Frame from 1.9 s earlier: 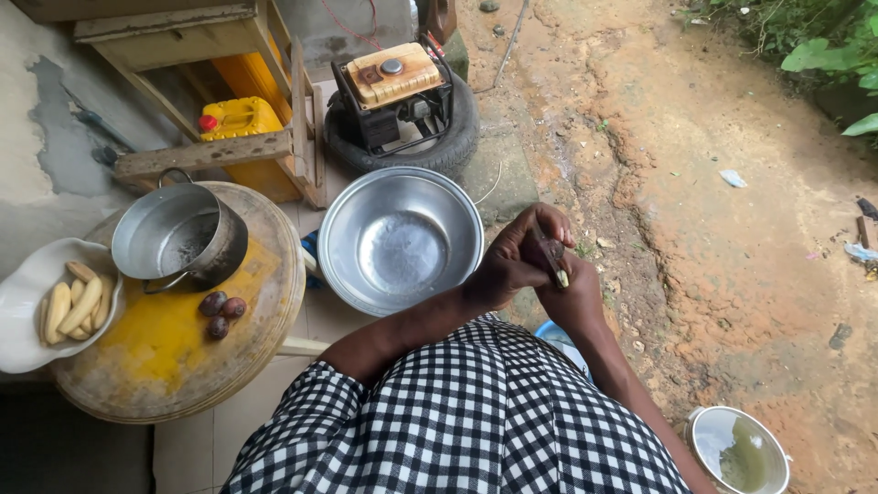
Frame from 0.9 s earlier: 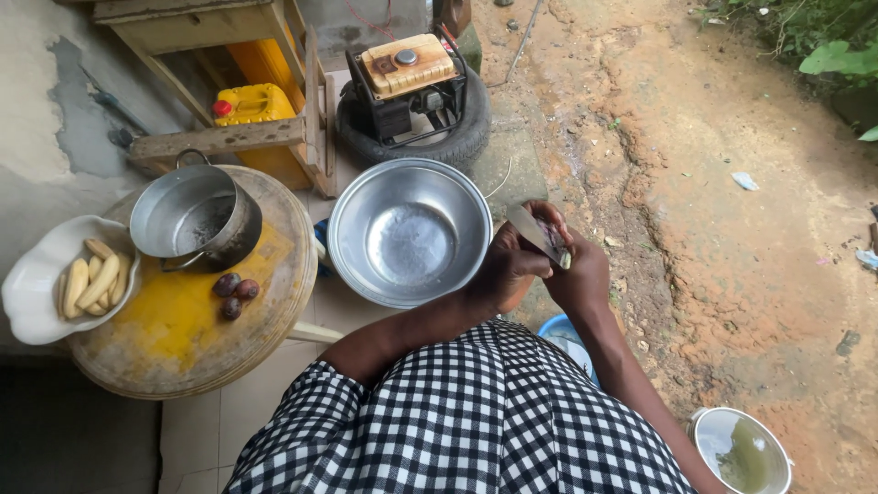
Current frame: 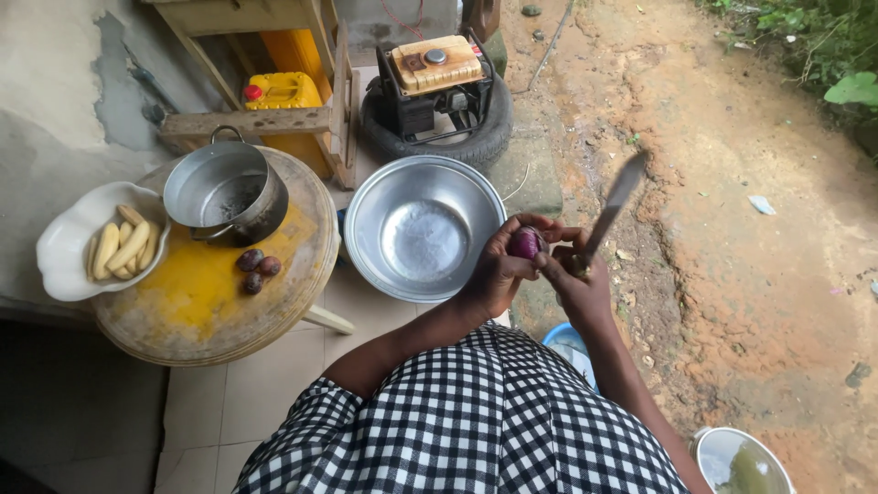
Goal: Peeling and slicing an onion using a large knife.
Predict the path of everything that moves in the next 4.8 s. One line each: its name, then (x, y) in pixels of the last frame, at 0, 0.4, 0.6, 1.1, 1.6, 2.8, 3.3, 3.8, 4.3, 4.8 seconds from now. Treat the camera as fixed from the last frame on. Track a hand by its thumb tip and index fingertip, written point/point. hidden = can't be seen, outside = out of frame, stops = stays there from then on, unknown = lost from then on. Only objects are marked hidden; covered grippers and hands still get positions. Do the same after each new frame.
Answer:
large knife: (606, 220) (589, 221) (604, 223) (576, 208) (556, 208) (543, 186) (560, 202) (553, 200) (555, 202) (567, 205)
red onion: (525, 244) (512, 247) (497, 244) (468, 227) (455, 235) (453, 238) (445, 243) (462, 237) (468, 240) (455, 223)
left hand: (529, 275)/(543, 225) (512, 277)/(532, 232) (495, 275)/(519, 225) (463, 225)/(476, 207) (446, 226)/(464, 217) (453, 243)/(457, 215) (428, 237)/(453, 221) (445, 234)/(464, 217) (454, 238)/(469, 219) (438, 221)/(452, 204)
right hand: (539, 255)/(550, 241) (542, 240)/(538, 253) (535, 234)/(530, 245) (507, 219)/(501, 230) (492, 227)/(489, 238) (479, 243)/(485, 234) (503, 247)/(509, 242) (484, 251)/(490, 238) (496, 243)/(494, 239) (509, 233)/(501, 228)

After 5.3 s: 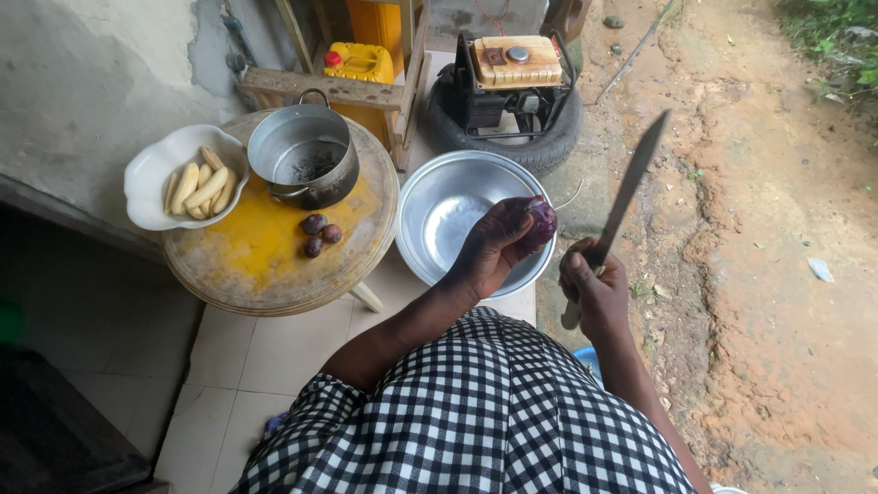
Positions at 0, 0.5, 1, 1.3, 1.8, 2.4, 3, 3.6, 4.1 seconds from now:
large knife: (616, 217) (541, 216) (556, 221) (582, 216) (567, 209) (523, 207) (422, 259) (369, 261) (345, 265)
red onion: (538, 222) (538, 224) (544, 229) (532, 222) (447, 219) (420, 235) (407, 266) (353, 272) (333, 274)
left hand: (524, 219)/(533, 202) (529, 228)/(535, 204) (532, 226)/(538, 207) (518, 220)/(527, 200) (436, 219)/(436, 196) (412, 239)/(409, 215) (402, 269)/(404, 240) (355, 279)/(356, 251) (350, 278)/(342, 255)
right hand: (573, 256)/(572, 263) (556, 254)/(546, 267) (570, 251)/(556, 277) (591, 246)/(569, 275) (578, 239)/(560, 273) (541, 233)/(531, 266) (444, 280)/(449, 304) (397, 279)/(407, 303) (377, 281)/(398, 301)

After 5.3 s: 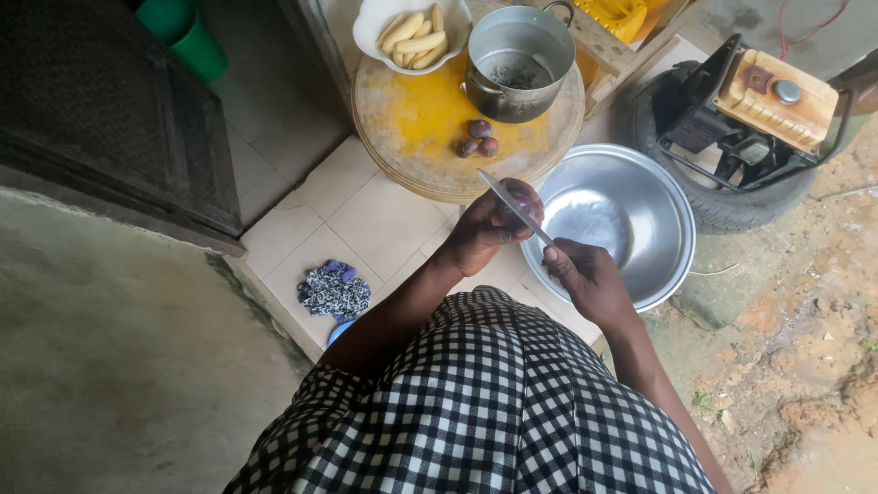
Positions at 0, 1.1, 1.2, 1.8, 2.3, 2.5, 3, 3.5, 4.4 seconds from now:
large knife: (521, 214) (530, 210) (537, 208) (544, 213) (525, 215) (521, 217) (552, 206) (512, 227) (517, 221)
red onion: (519, 211) (515, 213) (523, 213) (526, 212) (522, 214) (525, 214) (520, 212) (523, 206) (537, 211)
left hand: (528, 232)/(532, 200) (526, 235)/(533, 201) (530, 238)/(537, 202) (535, 232)/(544, 203) (534, 241)/(538, 209) (532, 243)/(537, 209) (521, 223)/(535, 199) (507, 175)/(545, 191) (532, 183)/(543, 207)
right hand: (548, 250)/(549, 270) (551, 246)/(553, 266) (558, 252)/(549, 272) (563, 251)/(551, 269) (553, 257)/(545, 276) (546, 256)/(543, 273) (570, 253)/(554, 274) (530, 261)/(547, 265) (535, 252)/(568, 268)

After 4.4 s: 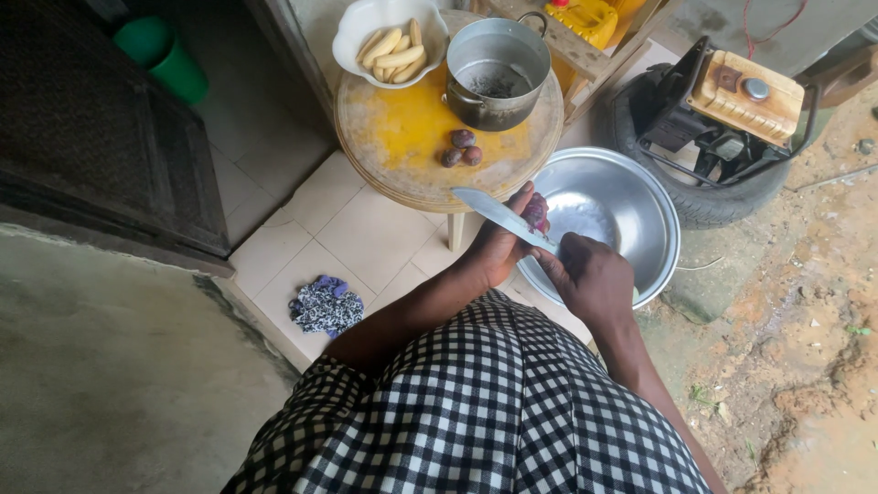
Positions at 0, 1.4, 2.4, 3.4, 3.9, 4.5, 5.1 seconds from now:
large knife: (513, 224) (525, 214) (605, 195) (676, 205) (636, 205) (647, 199) (666, 197)
red onion: (532, 213) (540, 219) (545, 232) (540, 244) (535, 238) (544, 250) (523, 236)
left hand: (526, 185)/(537, 209) (533, 192)/(542, 213) (539, 202)/(555, 215) (539, 222)/(559, 224) (533, 219)/(561, 217) (550, 256)/(575, 220) (508, 238)/(551, 215)
right hand: (533, 253)/(567, 267) (543, 246)/(570, 261) (562, 250)/(578, 256) (605, 238)/(609, 240) (571, 243)/(576, 250) (573, 237)/(574, 237) (592, 241)/(598, 243)

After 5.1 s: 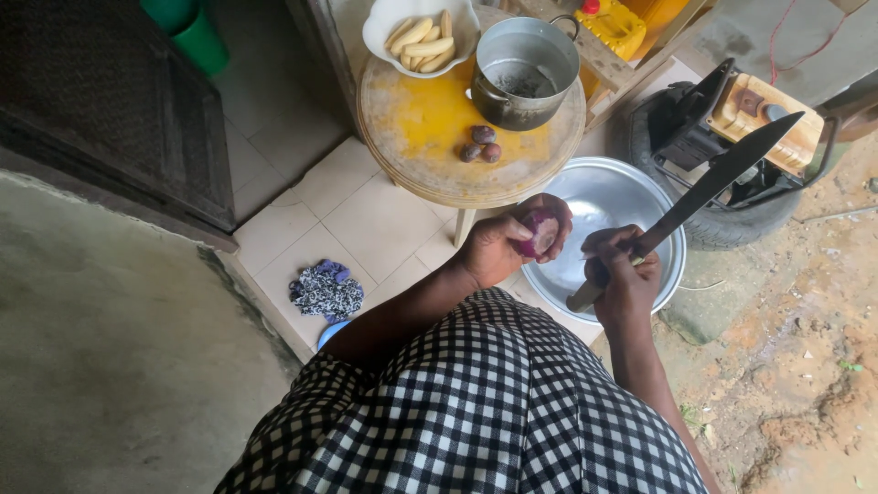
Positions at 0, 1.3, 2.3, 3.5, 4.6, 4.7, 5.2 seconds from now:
large knife: (682, 209) (529, 244) (557, 237) (546, 238) (551, 228) (541, 231) (552, 228)
left hand: (523, 234)/(567, 216) (543, 253)/(556, 204) (543, 257)/(567, 205) (537, 259)/(567, 205) (541, 227)/(550, 196) (540, 253)/(551, 209) (545, 256)/(557, 214)
right hand: (603, 247)/(609, 249) (537, 262)/(542, 251) (531, 263)/(537, 259) (528, 260)/(538, 254) (533, 265)/(539, 263) (528, 265)/(535, 261) (532, 256)/(538, 248)

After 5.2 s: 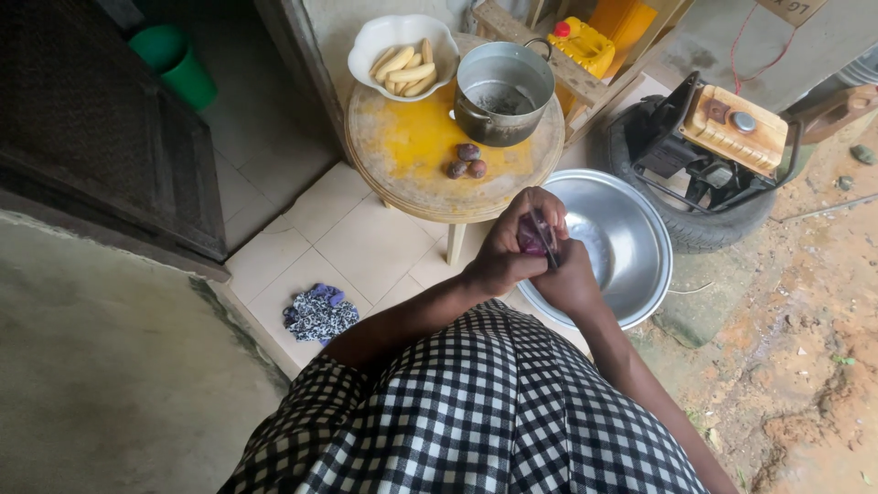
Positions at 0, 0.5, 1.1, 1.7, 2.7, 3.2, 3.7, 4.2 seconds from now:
large knife: (543, 236) (540, 225) (541, 217) (554, 211) (547, 215) (603, 208) (620, 221) (672, 222)
left hand: (539, 263)/(548, 223) (549, 261)/(551, 216) (548, 254)/(553, 222) (542, 253)/(555, 207) (539, 265)/(564, 227) (531, 253)/(558, 198) (539, 273)/(578, 204) (524, 282)/(577, 208)
right hand: (525, 265)/(531, 256) (534, 245)/(546, 240) (534, 247)/(541, 240) (530, 263)/(534, 253) (549, 253)/(561, 257) (549, 245)/(551, 236) (561, 227)/(564, 229) (593, 230)/(594, 236)

